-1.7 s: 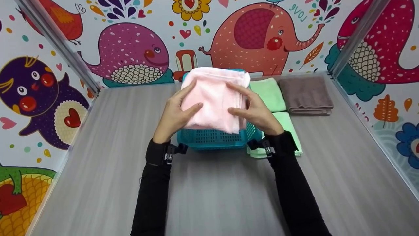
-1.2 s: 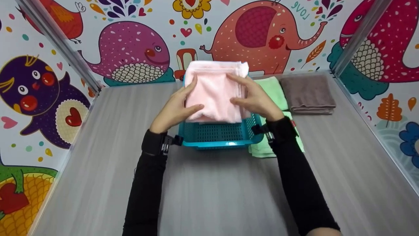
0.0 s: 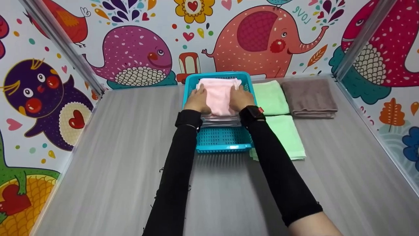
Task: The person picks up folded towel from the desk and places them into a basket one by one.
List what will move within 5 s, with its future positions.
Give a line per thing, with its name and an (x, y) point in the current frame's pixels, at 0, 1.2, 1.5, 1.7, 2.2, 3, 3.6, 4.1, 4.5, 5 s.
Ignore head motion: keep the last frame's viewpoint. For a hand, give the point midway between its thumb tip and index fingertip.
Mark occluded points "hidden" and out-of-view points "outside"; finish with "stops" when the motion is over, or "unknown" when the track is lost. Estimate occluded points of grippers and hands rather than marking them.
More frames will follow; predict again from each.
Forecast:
light green folded towel: (283, 137) (283, 137) (283, 137) (283, 137) (283, 137) (275, 140) (275, 140) (284, 133) (291, 117) (237, 134)
left hand: (208, 102) (209, 104) (210, 99) (198, 97) (185, 116) (186, 119) (186, 119) (187, 118) (184, 112) (214, 108)
right hand: (232, 96) (232, 99) (232, 98) (234, 93) (257, 100) (286, 132) (282, 130) (283, 123) (295, 104) (247, 108)

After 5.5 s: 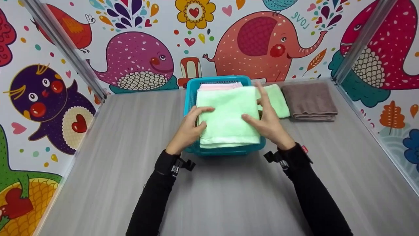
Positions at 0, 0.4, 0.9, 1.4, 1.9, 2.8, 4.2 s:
light green folded towel: (228, 117) (224, 128) (223, 133) (222, 133) (222, 134) (223, 134) (225, 135)
left hand: (211, 119) (209, 135) (209, 144) (209, 143) (216, 144) (206, 126) (187, 123)
right hand: (245, 105) (232, 135) (235, 144) (236, 138) (235, 146) (234, 135) (260, 121)

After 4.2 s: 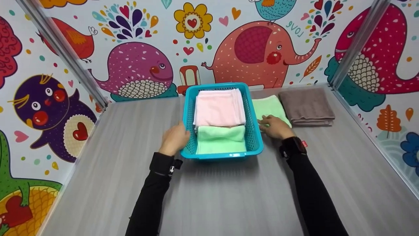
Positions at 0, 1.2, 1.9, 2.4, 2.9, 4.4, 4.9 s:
light green folded towel: (269, 111) (276, 142) (275, 141) (290, 123) (273, 124) (222, 125) (220, 135)
left hand: (186, 129) (187, 129) (187, 131) (187, 129) (222, 124) (210, 131) (208, 149)
right hand: (258, 126) (286, 135) (282, 130) (296, 102) (274, 116) (234, 131) (232, 149)

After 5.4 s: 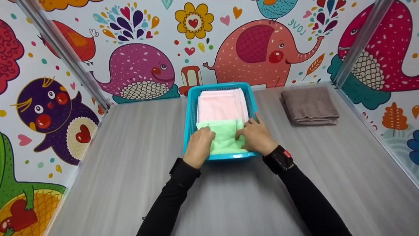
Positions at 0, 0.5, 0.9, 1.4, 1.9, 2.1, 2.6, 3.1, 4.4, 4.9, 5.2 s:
brown folded towel: (310, 106) (310, 106) (310, 106) (310, 106) (310, 106) (310, 106) (306, 105) (290, 111) (291, 140) (304, 119) (280, 118)
left hand: (210, 145) (220, 149) (221, 146) (196, 123) (190, 124) (190, 124) (190, 124) (190, 125) (190, 124) (190, 123) (211, 116)
right hand: (237, 147) (239, 147) (239, 147) (244, 144) (258, 116) (285, 100) (323, 102) (305, 109) (297, 136) (315, 106) (295, 101)

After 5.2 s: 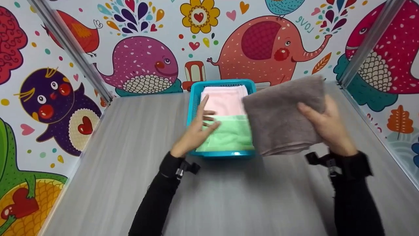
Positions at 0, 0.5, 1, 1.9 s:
brown folded towel: (286, 117) (239, 116) (225, 126) hidden
left hand: (214, 112) (210, 107) (213, 124) unknown
right hand: (299, 100) (259, 103) (239, 118) unknown

